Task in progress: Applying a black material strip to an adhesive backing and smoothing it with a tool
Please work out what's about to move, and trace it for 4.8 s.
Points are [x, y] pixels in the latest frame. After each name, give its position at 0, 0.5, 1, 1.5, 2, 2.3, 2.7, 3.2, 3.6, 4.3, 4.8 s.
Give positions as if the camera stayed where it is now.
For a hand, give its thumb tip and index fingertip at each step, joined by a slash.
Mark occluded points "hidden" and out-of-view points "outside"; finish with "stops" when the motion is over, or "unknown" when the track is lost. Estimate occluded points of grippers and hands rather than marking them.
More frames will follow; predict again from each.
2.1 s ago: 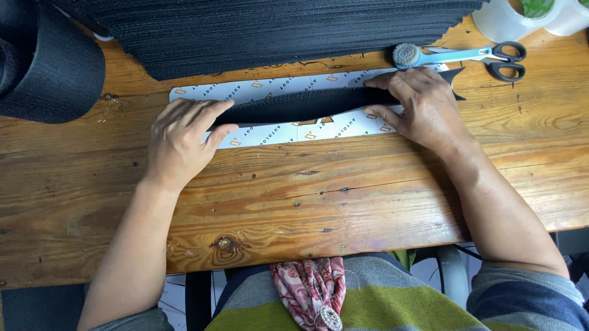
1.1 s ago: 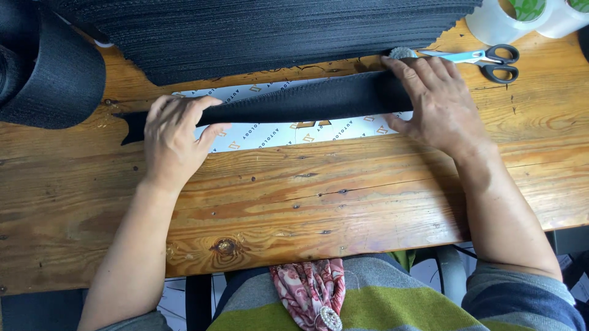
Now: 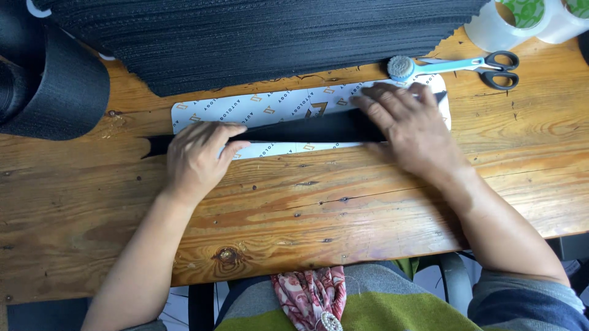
black textured material strip: [299, 131] [316, 120] [311, 119] [311, 114] [312, 111] [313, 108] [311, 117] [299, 118] stops
left hand: [250, 142]/[239, 131] [229, 140]/[220, 116] [216, 134]/[212, 118] [216, 129]/[217, 113] [221, 129]/[219, 114] [221, 126]/[221, 110] [214, 141]/[216, 105] [212, 145]/[212, 97] [194, 143]/[193, 92] [222, 136]/[199, 122] [223, 131]/[204, 118]
right hand: [360, 147]/[353, 94] [368, 120]/[376, 101] [365, 122]/[366, 101] [365, 113]/[368, 102] [365, 107]/[374, 100] [367, 102]/[376, 96] [370, 123]/[373, 86] [371, 143]/[362, 77] [387, 140]/[387, 62] [390, 114]/[395, 93] [385, 108]/[392, 95]

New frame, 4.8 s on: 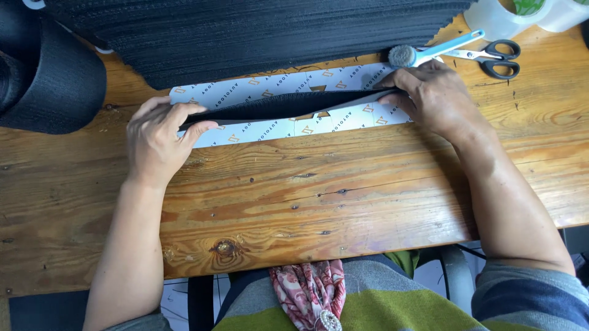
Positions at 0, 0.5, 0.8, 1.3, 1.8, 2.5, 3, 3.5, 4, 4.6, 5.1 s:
light blue brush with round grey head: [433, 51] [440, 45] [439, 45] [439, 45] [439, 45] [439, 45] [434, 49] [465, 64] [483, 60] [472, 64] [472, 64]
left hand: [219, 123]/[200, 110] [221, 121]/[203, 113] [221, 125]/[208, 105] [222, 126]/[214, 100] [208, 133]/[205, 98] [209, 146]/[205, 89] [208, 150]/[210, 93] [212, 144]/[207, 90] [224, 152]/[207, 90] [218, 146]/[210, 86] [210, 141]/[190, 84]
right hand: [382, 99]/[389, 86] [384, 90]/[397, 75] [385, 88]/[396, 76] [392, 88]/[400, 76] [397, 116]/[406, 74] [410, 130]/[407, 69] [423, 72]/[425, 45] [455, 74]/[459, 60] [403, 126]/[401, 67] [387, 130]/[394, 68] [424, 96]/[434, 67]

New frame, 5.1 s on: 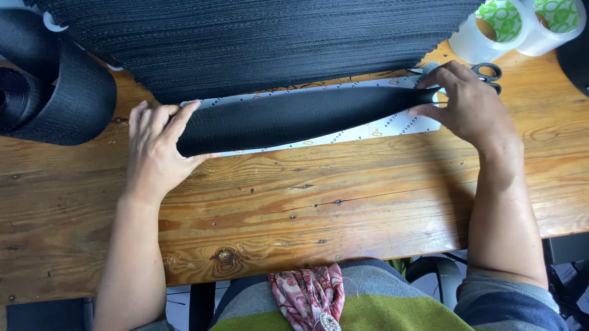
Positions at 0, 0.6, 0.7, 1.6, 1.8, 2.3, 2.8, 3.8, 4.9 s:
left hand: [213, 153]/[197, 101] [212, 136]/[201, 118] [216, 135]/[201, 124] [213, 160]/[196, 99] [216, 166]/[201, 105] [206, 170]/[193, 103] [196, 169]/[183, 101] [183, 158]/[187, 124] [186, 120]/[184, 115]
right hand: [412, 113]/[421, 87] [412, 114]/[422, 93] [413, 107]/[425, 99] [411, 124]/[416, 86] [408, 133]/[412, 79] [408, 141]/[408, 74] [407, 130]/[408, 73] [403, 147]/[397, 111] [411, 98]/[420, 104]

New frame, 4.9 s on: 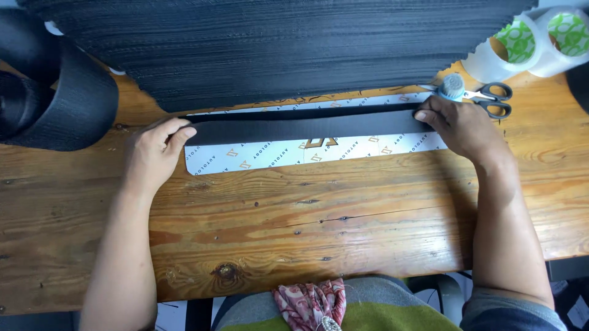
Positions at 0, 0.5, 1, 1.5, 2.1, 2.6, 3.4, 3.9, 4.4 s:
left hand: [190, 129]/[188, 123] [191, 120]/[191, 120] [187, 141]/[189, 136] [182, 143]/[179, 139] [181, 131]/[179, 135] [184, 126]/[181, 135] [182, 164]/[183, 152] [190, 176]/[194, 150] [185, 156]/[189, 155]
right hand: [420, 114]/[429, 120] [415, 106]/[423, 114] [422, 123]/[427, 129] [433, 129]/[446, 128] [436, 111]/[440, 124] [433, 108]/[434, 118] [440, 138]/[429, 127] [418, 156]/[413, 129] [399, 145]/[392, 138]

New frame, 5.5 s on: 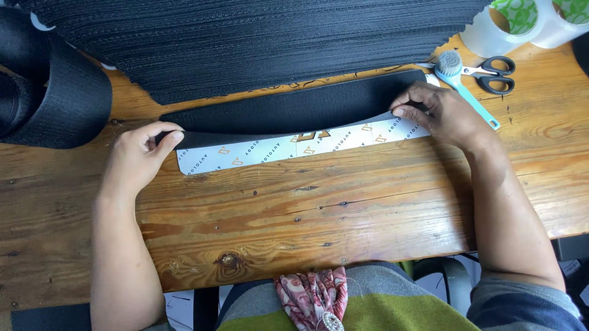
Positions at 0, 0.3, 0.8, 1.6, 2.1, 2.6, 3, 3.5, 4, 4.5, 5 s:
left hand: [179, 136]/[182, 133] [180, 153]/[188, 145] [174, 141]/[181, 140] [174, 124]/[169, 120] [176, 106]/[169, 109] [181, 145]/[179, 141] [191, 168]/[183, 153] [192, 168]/[181, 150] [190, 163]/[176, 103] [185, 132]/[181, 121] [187, 132]/[193, 123]
right hand: [397, 111]/[393, 110] [399, 120]/[393, 115] [409, 133]/[392, 112] [417, 107]/[421, 99] [407, 88]/[423, 91] [419, 122]/[415, 111] [416, 136]/[410, 125] [415, 133]/[405, 114] [420, 125]/[410, 80] [415, 118]/[412, 98] [417, 107]/[400, 91]

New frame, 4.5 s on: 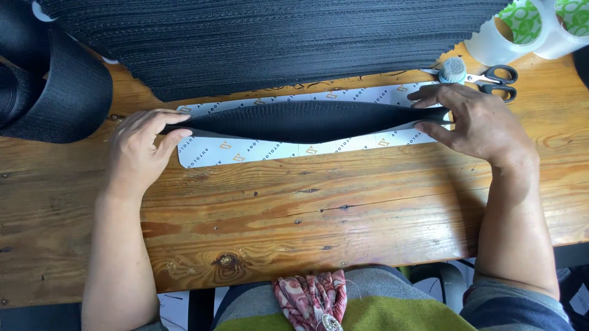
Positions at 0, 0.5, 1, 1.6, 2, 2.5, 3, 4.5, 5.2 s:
black textured material strip: [304, 121] [301, 109] [299, 124] [307, 133] [307, 127] [303, 126] [294, 113] [293, 103] [294, 106]
left hand: [189, 130]/[184, 118] [191, 130]/[197, 121] [220, 150]/[204, 122] [222, 155]/[225, 125] [230, 139]/[225, 122] [223, 136]/[222, 120] [207, 132]/[198, 114] [187, 125]/[176, 109] [183, 130]/[169, 108]
right hand: [420, 124]/[418, 103] [423, 113]/[406, 96] [395, 146]/[390, 102] [378, 141]/[383, 106] [364, 130]/[373, 112] [368, 129]/[382, 110] [380, 117]/[393, 95] [395, 120]/[409, 72] [400, 114]/[408, 78]

